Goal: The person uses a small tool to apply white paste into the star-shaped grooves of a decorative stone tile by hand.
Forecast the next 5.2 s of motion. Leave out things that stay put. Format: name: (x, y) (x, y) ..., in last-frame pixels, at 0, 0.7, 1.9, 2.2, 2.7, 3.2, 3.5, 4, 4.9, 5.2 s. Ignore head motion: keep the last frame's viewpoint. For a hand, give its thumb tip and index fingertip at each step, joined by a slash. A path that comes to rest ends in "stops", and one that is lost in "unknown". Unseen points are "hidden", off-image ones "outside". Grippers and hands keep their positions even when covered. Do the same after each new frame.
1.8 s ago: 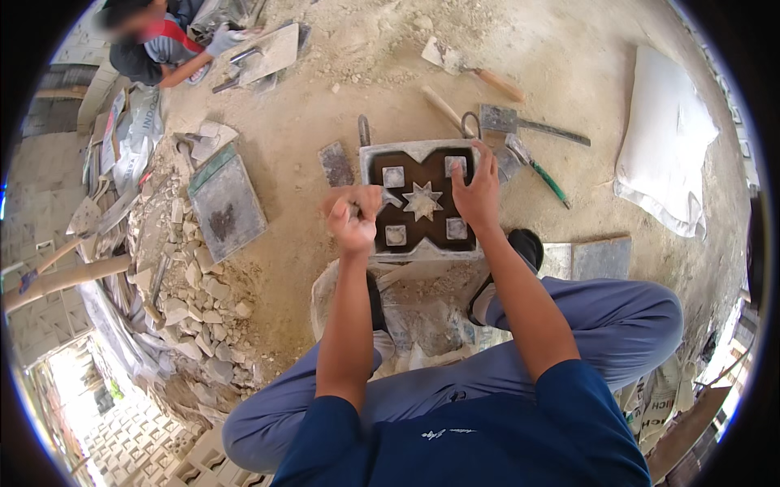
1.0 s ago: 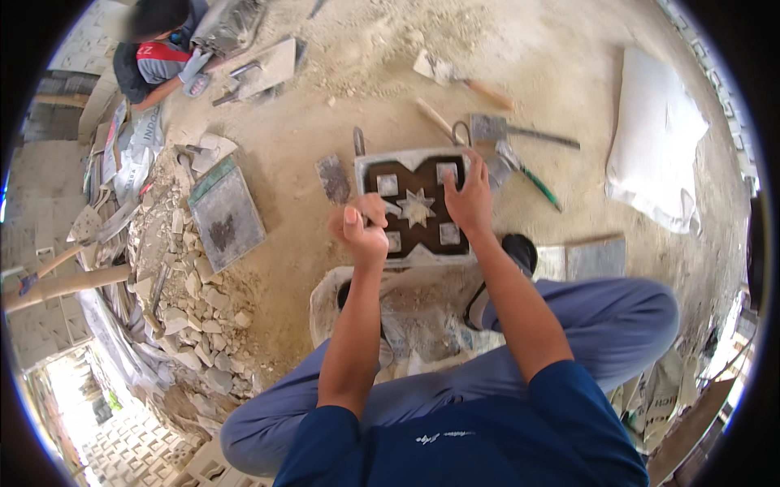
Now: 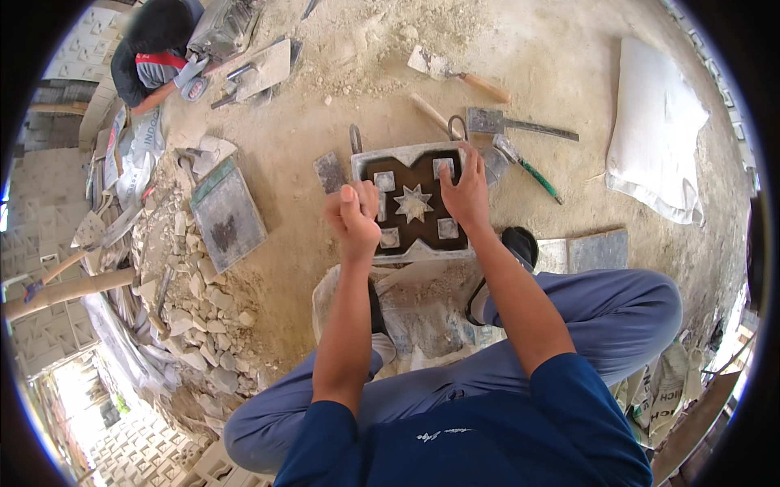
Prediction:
small metal tamping tool: (368, 208) (359, 227) (379, 227) (379, 231) (383, 231) (383, 228) (379, 227) (379, 227) (354, 238) (357, 238)
left hand: (340, 186)/(357, 217) (302, 222)/(332, 244) (345, 218)/(365, 250) (347, 228)/(361, 261) (345, 230)/(363, 261) (352, 219)/(364, 243) (344, 221)/(358, 243) (345, 226)/(362, 244) (285, 237)/(310, 265) (299, 236)/(318, 259)

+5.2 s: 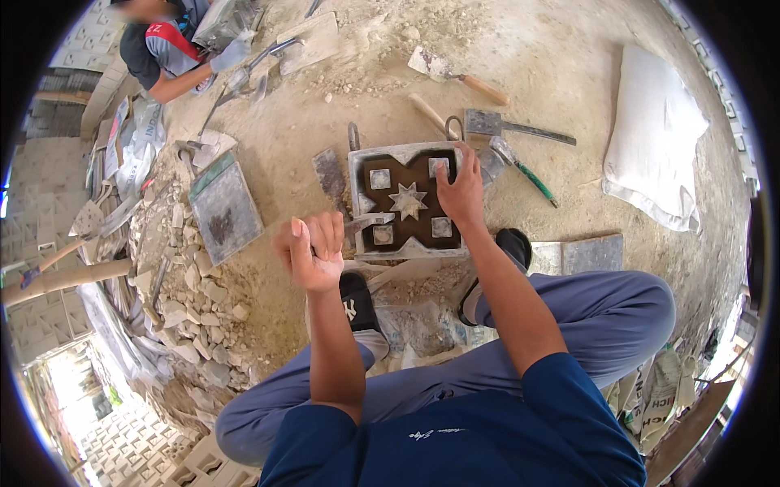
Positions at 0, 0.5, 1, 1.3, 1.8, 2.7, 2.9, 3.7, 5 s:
small metal tamping tool: (350, 228) (362, 223) (363, 218) (371, 221) (373, 221) (375, 221) (373, 219) (374, 218) (375, 203)
left hand: (294, 224)/(310, 247) (329, 207)/(341, 239) (325, 198)/(341, 227) (338, 198)/(350, 230) (338, 214)/(350, 236) (346, 216)/(360, 238) (336, 224)/(357, 244) (339, 199)/(355, 229) (331, 190)/(341, 157)
right hand: (443, 164)/(458, 143) (443, 165)/(459, 144) (443, 165)/(458, 145) (443, 165)/(457, 144) (444, 164)/(458, 143) (443, 163)/(457, 143) (444, 166)/(459, 145) (444, 168)/(459, 147) (362, 214)/(365, 206)

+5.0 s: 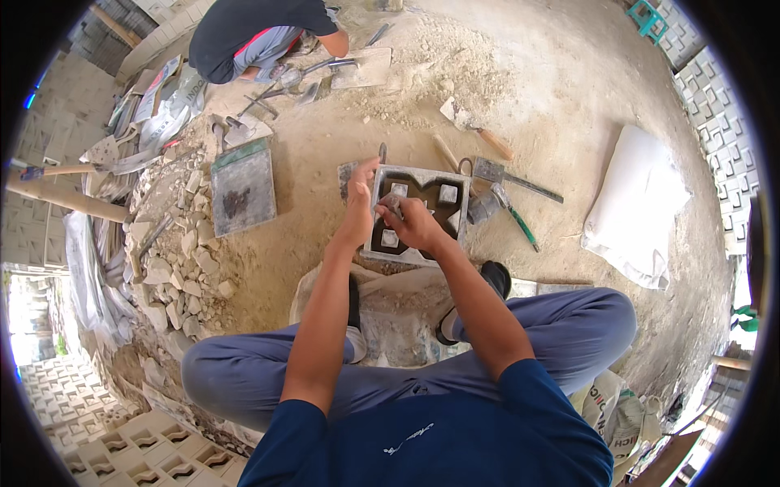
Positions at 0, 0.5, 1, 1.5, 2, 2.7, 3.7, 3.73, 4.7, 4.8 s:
small metal tamping tool: (392, 206) (432, 193) (425, 210) (410, 217) (402, 221) (405, 228) (408, 219) (408, 222) (404, 230) (409, 231)
left hand: (366, 181)/(375, 162) (355, 210)/(367, 212) (392, 221)/(367, 210) (385, 212)/(371, 220) stops
right hand: (380, 212)/(382, 207) (461, 172)/(433, 169) (452, 200)/(430, 202) (444, 207)/(423, 207) (438, 207)/(420, 215) (414, 214)/(413, 241) (408, 203)/(410, 232) (405, 211)/(410, 234) (416, 216)/(414, 242) (421, 220)/(417, 244)

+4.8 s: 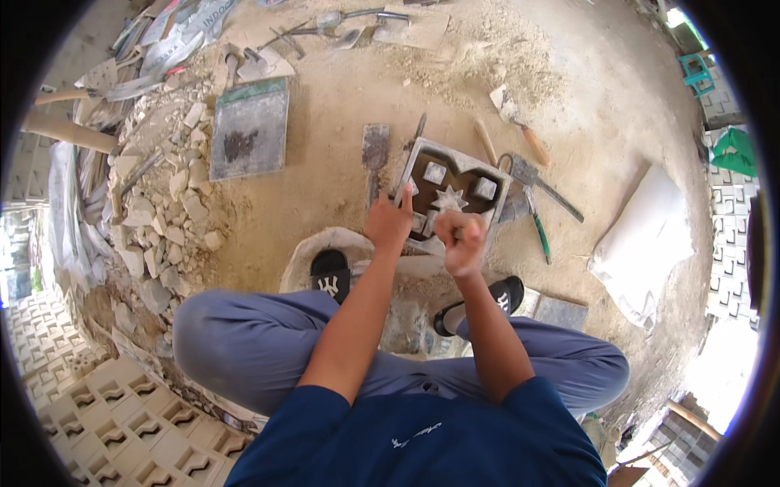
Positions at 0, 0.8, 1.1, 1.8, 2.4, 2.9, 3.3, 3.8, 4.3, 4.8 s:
small metal tamping tool: (450, 231) (450, 237) (446, 241) (453, 233) (498, 230) (474, 234) (463, 237) (457, 242) (463, 240) (465, 236)
right hand: (473, 227)/(451, 244) (476, 237)/(452, 249) (474, 230)/(452, 247) (473, 219)/(449, 238) (586, 257)/(528, 259) (515, 227)/(491, 252) (482, 236)/(476, 257) (476, 244)/(467, 259) (484, 235)/(473, 254) (490, 230)/(476, 251)

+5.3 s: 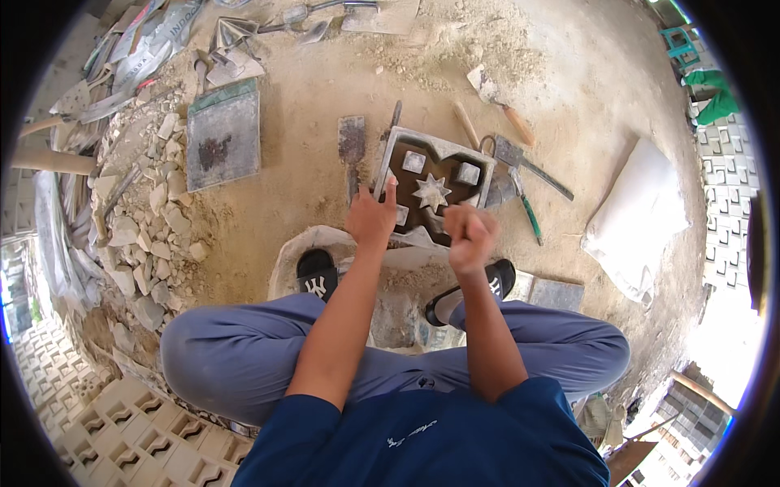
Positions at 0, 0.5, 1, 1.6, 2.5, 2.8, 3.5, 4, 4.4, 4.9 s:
small metal tamping tool: (446, 225) (443, 224) (446, 221) (452, 232) (441, 224) (440, 222) (432, 217) (432, 221) (422, 225) (429, 221)
right hand: (478, 222)/(465, 242) (473, 213)/(458, 237) (475, 214)/(461, 239) (474, 212)/(458, 237) (464, 212)/(454, 239) (458, 206)/(454, 236) (441, 194)/(438, 222) (471, 191)/(437, 230) (471, 194)/(437, 233) (473, 206)/(437, 234)

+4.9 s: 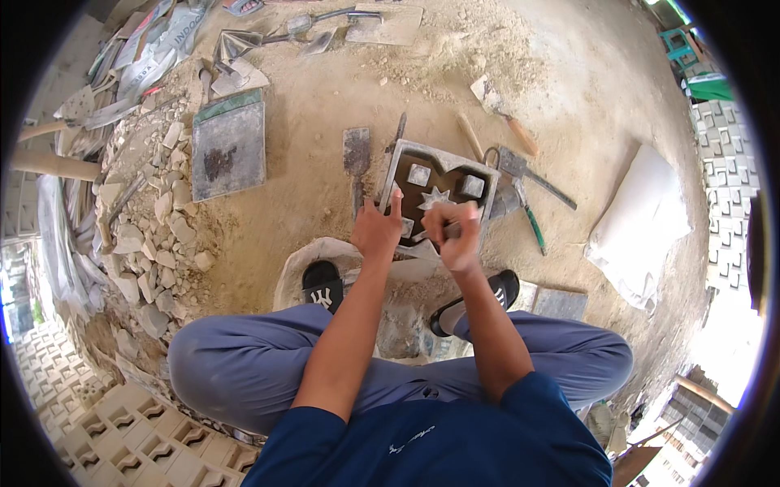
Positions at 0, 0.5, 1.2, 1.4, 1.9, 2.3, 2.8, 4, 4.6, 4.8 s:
small metal tamping tool: (439, 231) (444, 233) (454, 220) (453, 224) (441, 221) (437, 222) (437, 228) (445, 234) (436, 232) (439, 231)
right hand: (484, 217)/(446, 244) (484, 220)/(446, 244) (500, 238)/(468, 215) (503, 230)/(471, 214) (440, 213)/(432, 216) (425, 217)/(425, 220) (425, 234)/(427, 222) (441, 234)/(440, 232) (432, 236)/(437, 232) (434, 237)/(439, 232)

